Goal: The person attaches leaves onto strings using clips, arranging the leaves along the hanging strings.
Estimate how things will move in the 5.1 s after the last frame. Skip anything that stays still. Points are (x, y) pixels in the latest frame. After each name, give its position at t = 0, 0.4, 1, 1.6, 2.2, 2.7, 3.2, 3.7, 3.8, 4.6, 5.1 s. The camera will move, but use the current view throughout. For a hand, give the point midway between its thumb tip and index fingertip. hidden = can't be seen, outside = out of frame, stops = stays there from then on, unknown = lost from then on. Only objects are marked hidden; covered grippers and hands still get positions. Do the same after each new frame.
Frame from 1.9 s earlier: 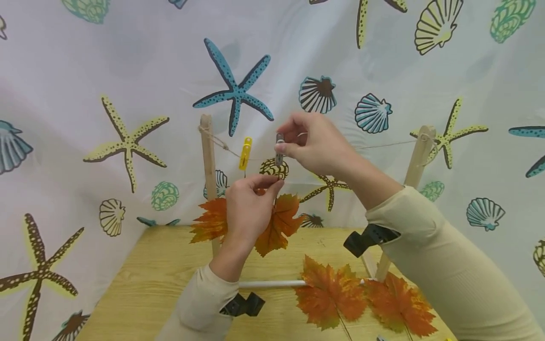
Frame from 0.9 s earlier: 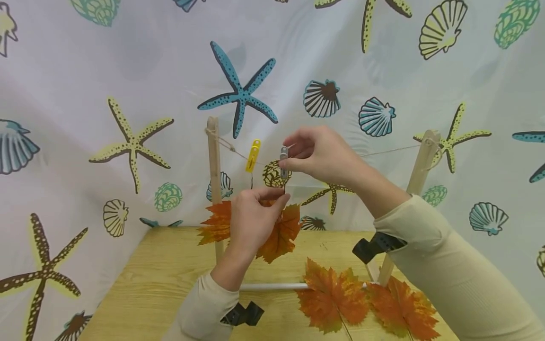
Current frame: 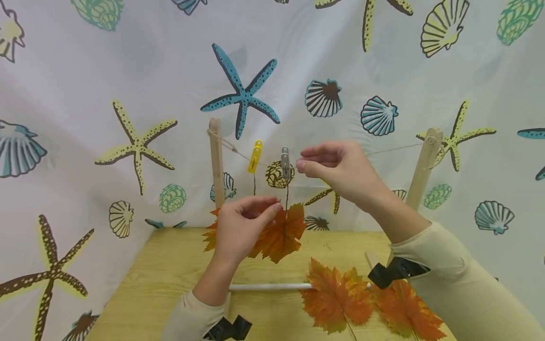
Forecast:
left hand: (266, 201) (267, 210) (267, 218) (271, 224) (270, 230) (273, 238) (278, 246) (280, 251) (280, 253) (280, 263) (282, 268)
right hand: (282, 163) (284, 178) (283, 198) (285, 213) (284, 227) (282, 240) (283, 248) (287, 259) (288, 260) (290, 273) (292, 280)

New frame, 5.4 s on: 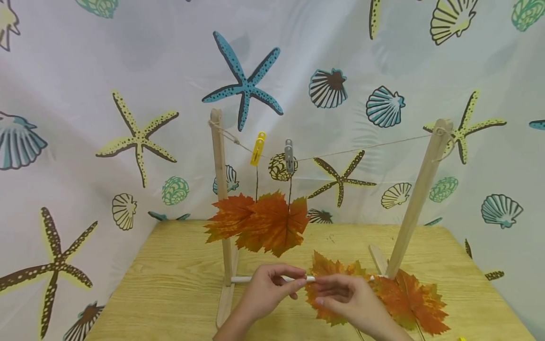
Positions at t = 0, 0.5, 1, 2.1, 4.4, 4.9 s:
orange maple leaf: (337, 283) (337, 283) (337, 283) (337, 283) (355, 262) (341, 261)
left hand: (289, 266) (298, 275) (310, 286) (337, 303) (344, 312) (341, 309)
right hand: (298, 277) (307, 285) (321, 295) (349, 302) unknown

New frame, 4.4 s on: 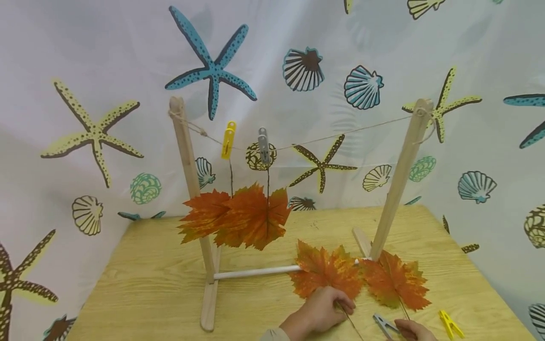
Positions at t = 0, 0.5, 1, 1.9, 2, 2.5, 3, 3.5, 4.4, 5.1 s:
orange maple leaf: (327, 271) (315, 274) (316, 274) (302, 273) (301, 272) (305, 292) (309, 300) (307, 294) (312, 285) (313, 264)
gray clothespin: (386, 326) (384, 325) (383, 323) (382, 310) (381, 307) (377, 304) (376, 302) (369, 299) (357, 279) (347, 263)
left hand: (329, 299) (325, 297) (328, 297) (327, 279) (327, 276) (324, 262) (321, 258) (315, 244) (310, 235) (306, 223)

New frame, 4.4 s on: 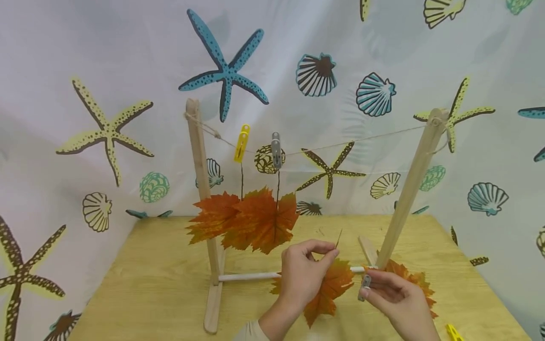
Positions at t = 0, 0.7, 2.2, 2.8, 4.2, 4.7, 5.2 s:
orange maple leaf: (319, 291) (319, 270) (317, 234) (320, 220) (304, 206) (306, 211) (305, 216)
gray clothespin: (364, 287) (355, 270) (332, 191) (328, 168) (313, 139) (316, 144) (317, 145)
left hand: (319, 240) (315, 228) (307, 194) (302, 179) (292, 167) (291, 170) (291, 173)
right hand: (339, 268) (329, 252) (311, 185) (309, 163) (292, 135) (292, 138) (296, 137)

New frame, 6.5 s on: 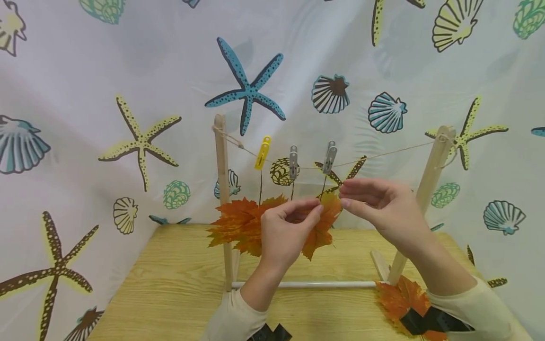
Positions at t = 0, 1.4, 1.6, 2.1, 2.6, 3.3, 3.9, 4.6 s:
left hand: (303, 202) (306, 228) (306, 234) (304, 249) (307, 256) (307, 268) (318, 282) (346, 299)
right hand: (321, 193) (314, 240) (315, 244) (313, 260) (311, 269) (304, 281) (318, 288) (348, 294)

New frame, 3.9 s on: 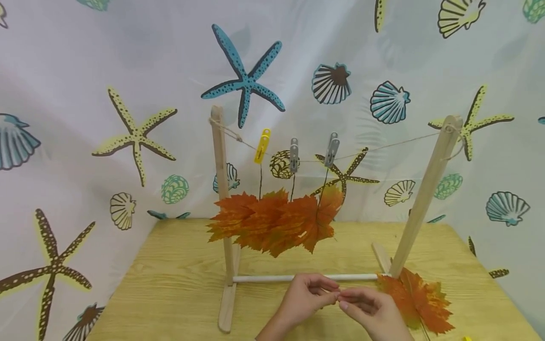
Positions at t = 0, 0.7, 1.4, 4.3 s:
orange maple leaf: (415, 300) (415, 300) (415, 300) (423, 291)
left hand: (319, 276) (347, 292) (383, 307) (403, 312)
right hand: (319, 282) (349, 288) (386, 303) unknown

